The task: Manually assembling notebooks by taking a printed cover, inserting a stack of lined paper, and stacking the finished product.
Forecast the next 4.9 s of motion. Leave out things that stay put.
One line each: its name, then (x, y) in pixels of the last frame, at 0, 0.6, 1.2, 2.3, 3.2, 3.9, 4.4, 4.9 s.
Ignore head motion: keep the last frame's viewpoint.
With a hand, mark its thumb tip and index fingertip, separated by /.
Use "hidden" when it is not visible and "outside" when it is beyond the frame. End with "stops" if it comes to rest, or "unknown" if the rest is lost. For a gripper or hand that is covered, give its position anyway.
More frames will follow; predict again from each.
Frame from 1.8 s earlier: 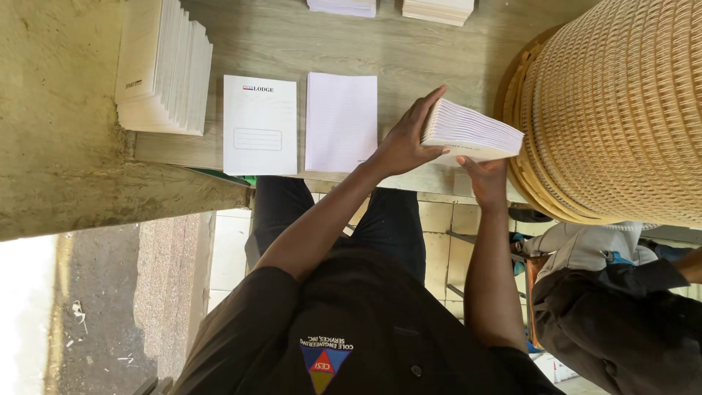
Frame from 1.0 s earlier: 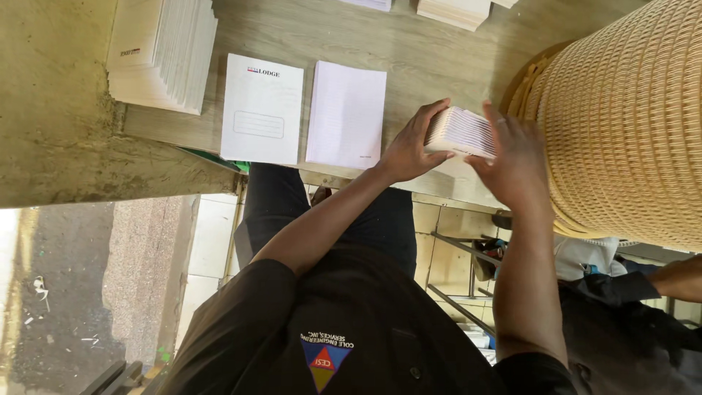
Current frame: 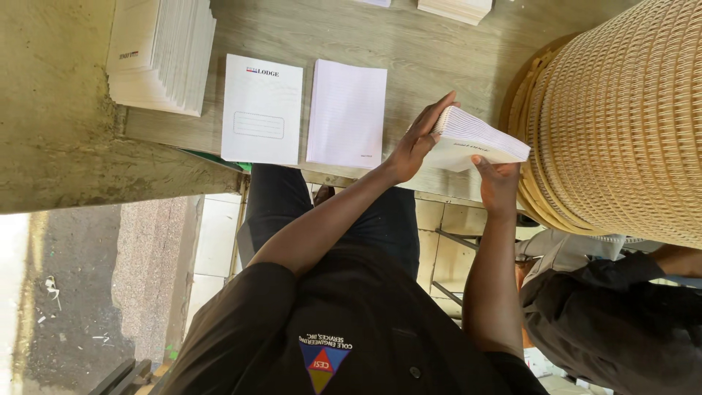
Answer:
stack of white notebooks: (478, 138) (477, 140) (477, 141) (476, 139) (446, 144) outside hidden hidden
left hand: (437, 132)/(454, 92) (436, 136)/(455, 98) (437, 134)/(457, 103) (446, 148)/(443, 109) (431, 147)/(424, 126) (302, 173)/(324, 151) (266, 196)/(279, 171) (269, 202)/(283, 179)
right hand: (469, 153)/(488, 130) (468, 155)/(487, 133) (468, 155)/(487, 133) (460, 154)/(481, 132) (461, 179)/(459, 168) outside unknown

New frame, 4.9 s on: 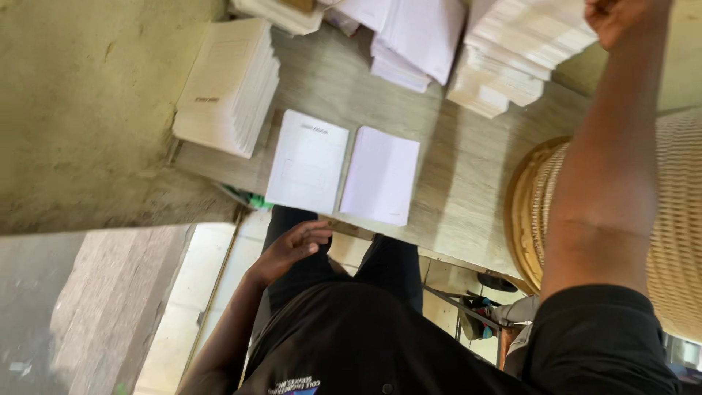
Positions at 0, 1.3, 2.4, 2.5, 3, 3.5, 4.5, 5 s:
white printed notebook cover: (308, 161) (308, 161) (322, 157) (323, 160) (447, 192) (467, 202) stops
bundle of lined paper: (381, 176) (405, 173) (335, 207) (338, 211) hidden hidden hidden hidden
white printed notebook cover: hidden hidden hidden hidden (319, 157) (319, 157) (319, 157) (317, 140)
bundle of lined paper: hidden (409, 184) (409, 184) (409, 184) (409, 184) (409, 184) (441, 191) (401, 176)
left hand: (318, 244)/(327, 223) (372, 206)/(373, 186) (303, 195)/(293, 170) (291, 187)/(284, 167) (389, 221)/(393, 195) (361, 203)/(359, 178) (289, 196)/(296, 163) (279, 183)/(285, 162)

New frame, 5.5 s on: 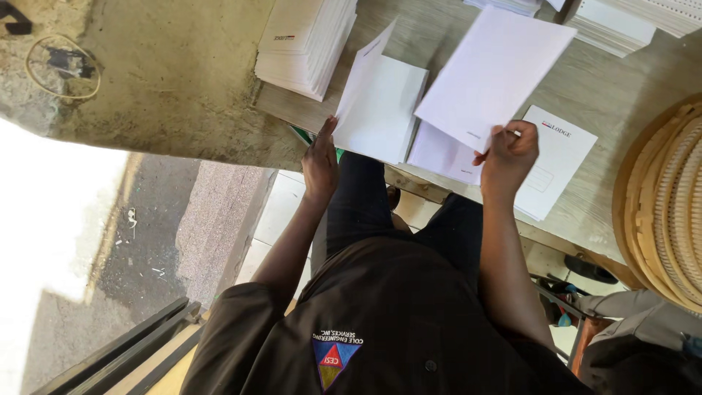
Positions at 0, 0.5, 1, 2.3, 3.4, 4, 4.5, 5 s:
white printed notebook cover: (376, 97) (385, 111) (540, 138) (556, 156) stops
bundle of lined paper: (441, 154) (441, 154) (441, 154) (441, 154) (482, 114) (488, 124) (492, 145) (484, 143)
left hand: (330, 139)/(338, 119) (346, 141)/(339, 123) (425, 175)/(433, 154) (366, 161)/(377, 117) (415, 174)/(412, 137) (435, 169)/(433, 145) (359, 158)/(376, 101) (356, 150)/(383, 112)
right hand: (497, 126)/(501, 129) (420, 143)/(419, 142) (543, 162)/(566, 154) (489, 161)/(490, 165) (470, 171)/(482, 155) (492, 169)/(487, 167) (490, 171)/(490, 167) (492, 170)/(493, 164)

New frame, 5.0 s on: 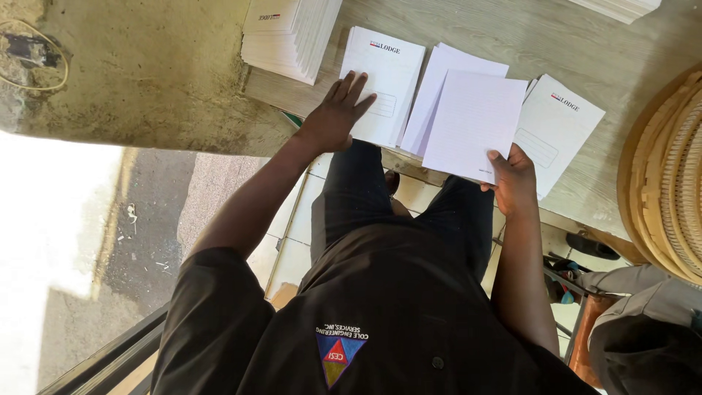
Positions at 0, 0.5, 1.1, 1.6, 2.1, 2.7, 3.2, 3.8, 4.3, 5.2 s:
white printed notebook cover: (381, 87) (381, 87) (381, 87) (372, 80) (368, 99) (584, 107) (559, 138) stops
bundle of lined paper: (475, 126) (475, 133) (482, 126) (488, 116) (368, 160) hidden hidden hidden hidden hidden
white printed notebook cover: hidden hidden hidden hidden (374, 89) (374, 89) (374, 89) (374, 89) (374, 89) (399, 106)
bundle of lined paper: (433, 90) (433, 90) (433, 90) (433, 90) (433, 90) (433, 90) (433, 90) (496, 122) (493, 121) (413, 36)
left hand: (349, 137)/(375, 96) (412, 71)/(410, 35) (350, 146)/(372, 99) (329, 119)/(338, 96) (342, 142)/(331, 115) (412, 150)/(418, 124) (411, 137)/(406, 123) (384, 143)/(386, 101) (346, 142)/(355, 99) (361, 133)/(363, 115)
right hand: (489, 152)/(490, 146) (490, 155)/(489, 151) (499, 148)/(497, 149) (506, 143)/(498, 140) (394, 126)/(386, 119) (581, 137)/(612, 123) (456, 156)/(460, 144) (498, 144)/(495, 142) (501, 144)/(497, 143) (451, 124)/(434, 113)

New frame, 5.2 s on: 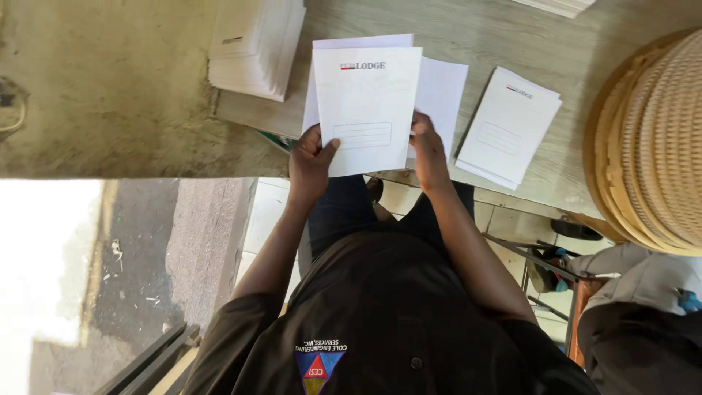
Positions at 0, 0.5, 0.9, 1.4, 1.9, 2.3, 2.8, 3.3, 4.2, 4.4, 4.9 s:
white printed notebook cover: (366, 111) (568, 97) (524, 127) (524, 127) (524, 127) (524, 127) (524, 127) hidden hidden hidden hidden
white printed notebook cover: hidden (343, 97) (343, 97) (343, 97) (343, 97) (343, 95) (346, 100) (517, 97) (526, 120) stops
bundle of lined paper: (441, 101) (441, 101) (441, 101) (460, 103) (471, 103) (445, 105) hidden hidden hidden hidden hidden
left hand: (335, 141)/(334, 123) (391, 170)/(397, 154) (393, 141)/(384, 112) (399, 138)/(404, 115) (318, 155)/(328, 97) (319, 130)/(318, 99) (320, 143)/(308, 109) (407, 169)/(408, 134) outside/(544, 382) (446, 298)/(496, 258) (405, 143)/(385, 107)
right hand: (420, 124)/(403, 114) (580, 136)/(595, 119) (444, 142)/(449, 134) (450, 140)/(480, 120) (480, 137)/(478, 133) (468, 133)/(462, 127) (379, 123)/(371, 120) (527, 128)/(550, 112) (487, 138)/(496, 125) (450, 145)/(457, 131) (421, 157)/(428, 137)

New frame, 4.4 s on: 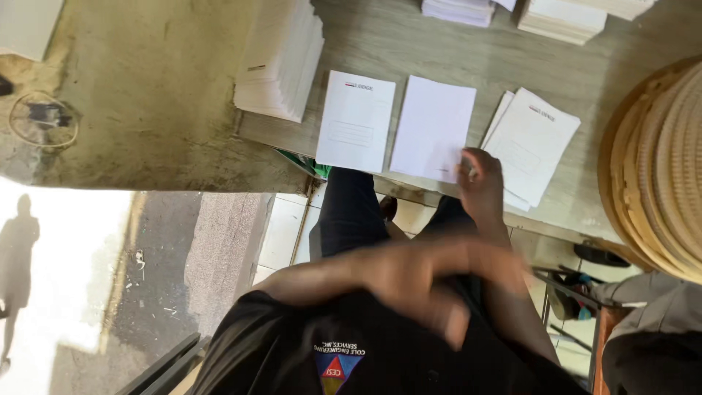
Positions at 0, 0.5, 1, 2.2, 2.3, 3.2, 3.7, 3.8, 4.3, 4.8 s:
white printed notebook cover: (355, 122) (355, 122) (355, 122) (359, 123) (355, 127) (533, 142) stops
bundle of lined paper: (433, 127) (433, 127) (456, 121) (369, 174) hidden hidden hidden hidden hidden hidden
bundle of lined paper: hidden hidden (409, 109) (409, 109) (409, 109) (409, 109) (409, 109) (439, 118) (415, 149) (413, 141)
left hand: (446, 309)/(495, 272) (416, 162)/(396, 128) (404, 153)/(399, 127) (344, 165)/(334, 139) (330, 160)/(315, 137) (388, 166)/(390, 146) (407, 152)/(404, 129) (411, 151)/(405, 124) (396, 167)/(397, 139) (338, 170)/(341, 124)
right hand: (459, 165)/(466, 152) (432, 176)/(438, 157) (460, 157)/(497, 136) (386, 148)/(380, 139) (384, 150)/(379, 143) (528, 169)/(544, 154) (446, 172)/(450, 161) (444, 172)/(450, 165) (459, 172)/(457, 165) (471, 167)/(468, 159)

